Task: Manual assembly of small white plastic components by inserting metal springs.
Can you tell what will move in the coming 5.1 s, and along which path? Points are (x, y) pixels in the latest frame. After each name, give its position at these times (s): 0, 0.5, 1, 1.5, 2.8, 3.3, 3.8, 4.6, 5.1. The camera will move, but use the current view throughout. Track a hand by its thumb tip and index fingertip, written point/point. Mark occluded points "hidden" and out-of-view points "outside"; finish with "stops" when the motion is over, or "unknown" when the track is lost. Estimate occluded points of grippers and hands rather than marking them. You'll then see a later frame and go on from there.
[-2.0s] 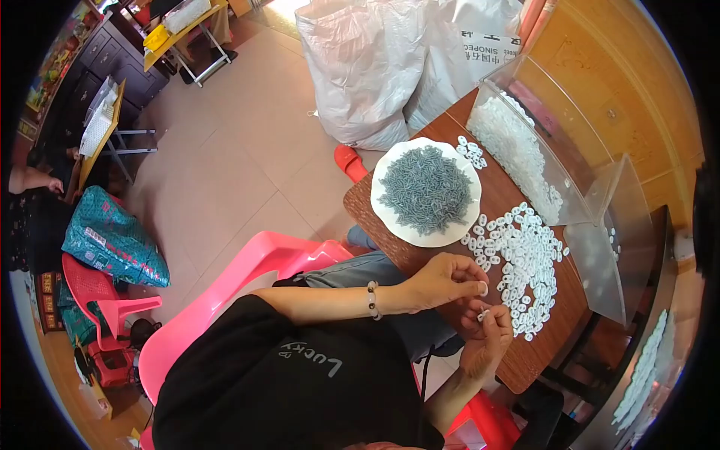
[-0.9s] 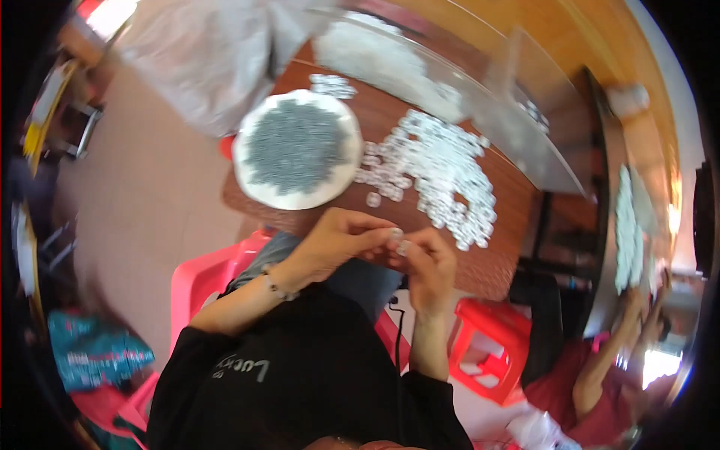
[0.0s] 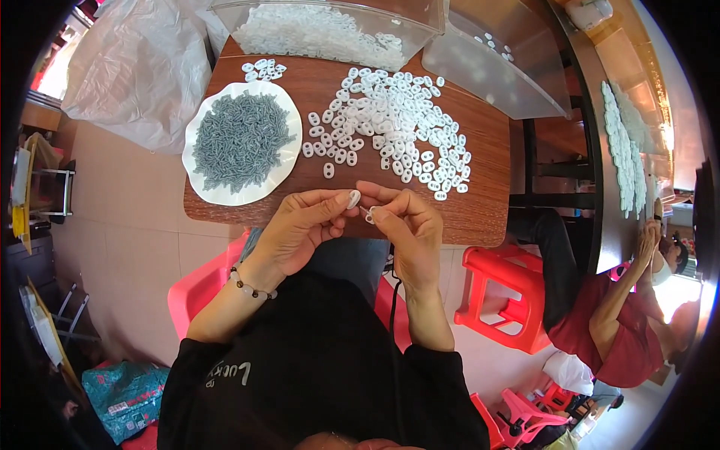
white oval plastic housing: (353, 199) (355, 202) hidden hidden (366, 215) (371, 227) (371, 230) (376, 239) (386, 202)
small white plastic insert: (371, 215) (367, 215) (366, 216) (367, 215) (370, 222) (374, 236) (373, 238) hidden hidden
right hand: (378, 212)/(378, 215) (375, 212)/(375, 217) (374, 212)/(375, 218) (375, 211)/(376, 217) (374, 222)/(372, 205) (377, 241)/(356, 202) (370, 245)/(355, 210) (367, 252)/(358, 221) (391, 211)/(374, 186)

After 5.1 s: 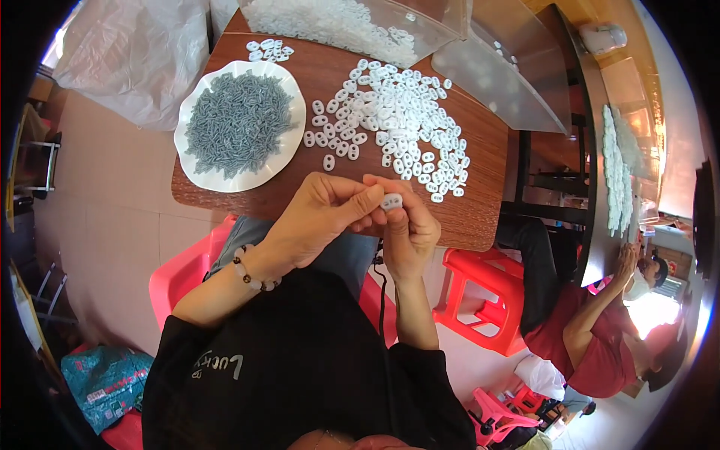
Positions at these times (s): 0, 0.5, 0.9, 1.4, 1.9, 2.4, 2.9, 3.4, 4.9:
white oval plastic housing: (391, 201) (407, 191) (407, 187) (408, 188) (558, 63) hidden hidden hidden hidden
white oval plastic housing: (353, 152) (353, 152) (353, 152) (353, 152) (353, 152) (353, 152) (355, 155) (358, 186) (328, 225)
left hand: (381, 198)/(388, 212) (398, 180)/(405, 194) (398, 179)/(401, 198) (391, 177)/(400, 195) (320, 184)/(328, 203) (319, 183)/(329, 201) (320, 185)/(330, 200) (334, 183)/(348, 185) (324, 228)/(327, 228)
right hand: (396, 212)/(379, 184) (408, 201)/(400, 167) (408, 195)/(401, 166) (409, 193)/(401, 171) (554, 63)/(558, 59) (408, 130)/(412, 117) (356, 166)/(364, 150) (362, 200)/(367, 178) (338, 233)/(326, 219)

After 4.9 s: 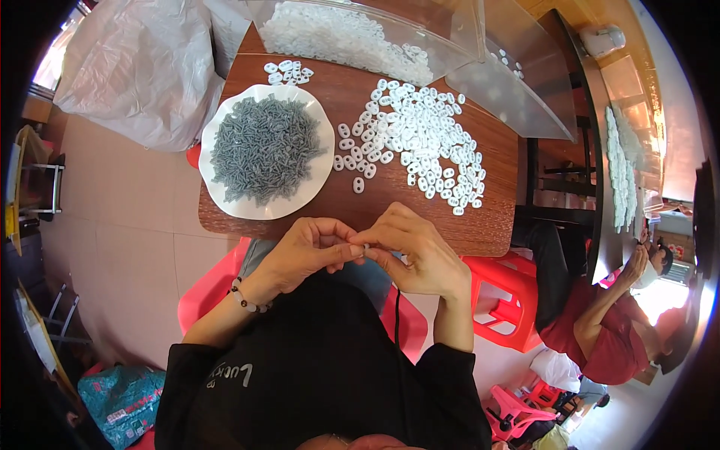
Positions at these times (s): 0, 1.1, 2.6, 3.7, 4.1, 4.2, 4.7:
white oval plastic housing: (364, 247) (336, 234) hidden hidden (284, 191) (290, 198) (313, 212)
small white plastic insert: hidden hidden hidden (339, 181) (328, 201) (337, 209) (352, 221)
left hand: (360, 250)/(360, 249) (340, 228)/(342, 226) (268, 157)/(264, 157) (280, 143)/(287, 149) (323, 175)/(331, 178) (331, 185)/(338, 184) (349, 199)/(353, 199)
right hand: (373, 254)/(363, 242) (389, 144)/(390, 139) (390, 160)/(390, 155) (343, 180)/(345, 178) (332, 192)/(328, 193) (342, 196)/(337, 197) (360, 219)/(355, 217)

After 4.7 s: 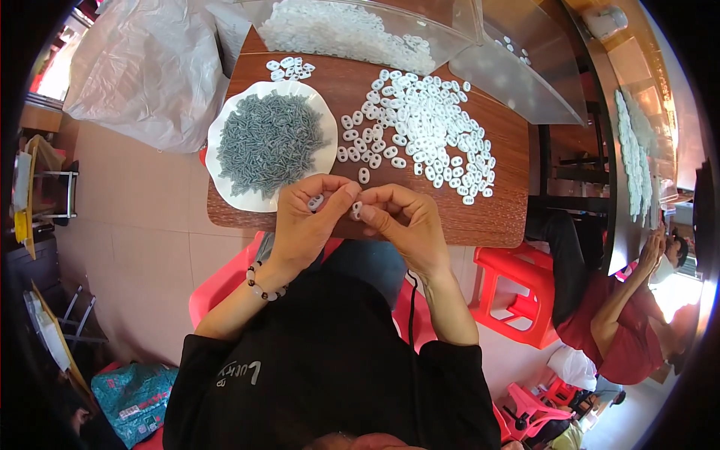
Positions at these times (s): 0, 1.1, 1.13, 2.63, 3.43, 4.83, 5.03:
white oval plastic housing: (316, 202) (340, 212) (340, 212) (336, 211) (335, 214) (352, 220) (369, 227)
small white plastic insert: (357, 210) (389, 208) (389, 208) (385, 207) (381, 209) (400, 210) (409, 215)
small metal spring: hidden (383, 204) (383, 204) (380, 204) (378, 207) (392, 207) (403, 212)
left hand: (353, 188)/(357, 189) (373, 199)/(376, 203) (373, 200)/(376, 204) (371, 197)/(373, 201) (372, 203)/(377, 204) (354, 207)/(376, 192) (375, 216)/(390, 194)
right hand: (364, 208)/(360, 207) (396, 207)/(394, 205) (396, 207)/(395, 205) (392, 209)/(393, 206) (389, 210)/(387, 208) (406, 211)/(406, 207) (416, 216)/(413, 212)

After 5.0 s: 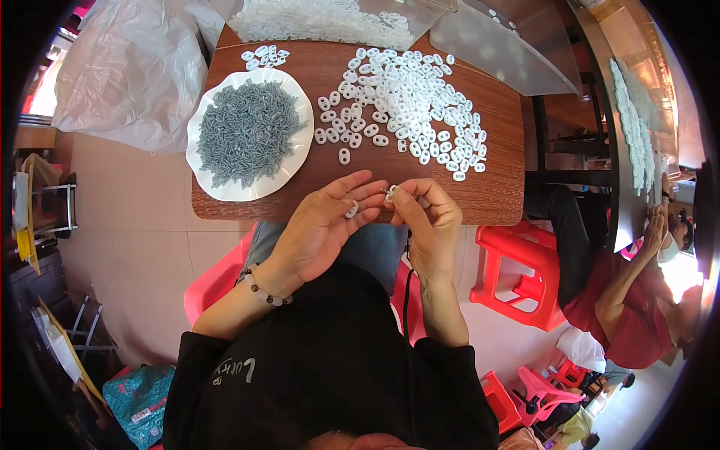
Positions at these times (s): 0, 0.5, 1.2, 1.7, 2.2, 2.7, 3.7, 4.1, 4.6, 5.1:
white oval plastic housing: (351, 209) (362, 208) (379, 205) (376, 204) (374, 202) (373, 210) (378, 233) (377, 237) (378, 241) (383, 233)
small white plastic insert: (391, 195) (407, 195) (408, 207) (393, 213) (391, 211) (381, 213) (382, 241) (382, 244) hidden hidden
small metal spring: (385, 191) (391, 195) (400, 201) (385, 210) (383, 209) hidden hidden hidden hidden hidden
left hand: (355, 197)/(372, 175) (391, 198)/(393, 168) (369, 201)/(385, 204) (361, 199)/(376, 206) (359, 197)/(373, 202) (363, 208)/(372, 205) (367, 233)/(375, 233) (369, 237)/(374, 238) (369, 240)/(375, 240) (374, 236)/(382, 236)
right hand: (399, 195)/(396, 191) (416, 199)/(411, 195) (420, 204)/(413, 203) (403, 210)/(403, 216) (399, 208)/(401, 215) (389, 213)/(390, 217) (384, 247)/(362, 217) (378, 253)/(359, 213) (376, 251)/(361, 221) (380, 238)/(363, 220)

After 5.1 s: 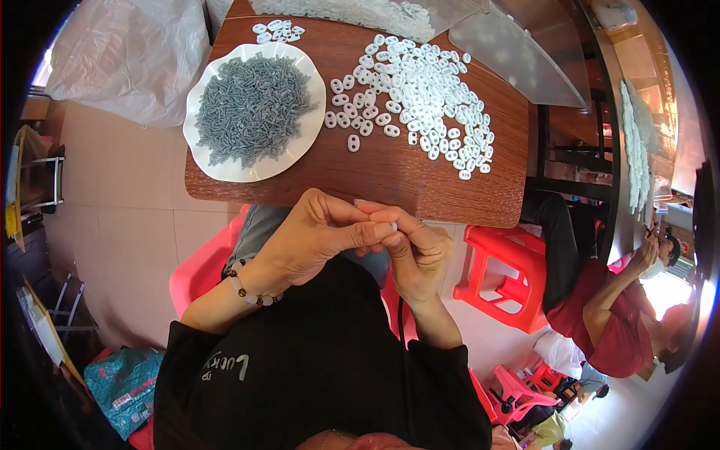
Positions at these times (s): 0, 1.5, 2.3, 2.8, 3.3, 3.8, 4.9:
white oval plastic housing: (394, 227) (413, 197) (390, 190) (387, 180) (574, 36) hidden hidden
left hand: (386, 229)/(392, 230) (403, 191)/(413, 199) (379, 182)/(388, 198) (370, 177)/(384, 184) outside (338, 355)/(344, 339) (347, 190)/(349, 188)
right hand: (393, 232)/(372, 211) (431, 200)/(401, 167) (401, 191)/(379, 166) (395, 181)/(372, 163) (578, 34)/(578, 37) (421, 82)/(417, 70) (399, 119)/(386, 105)

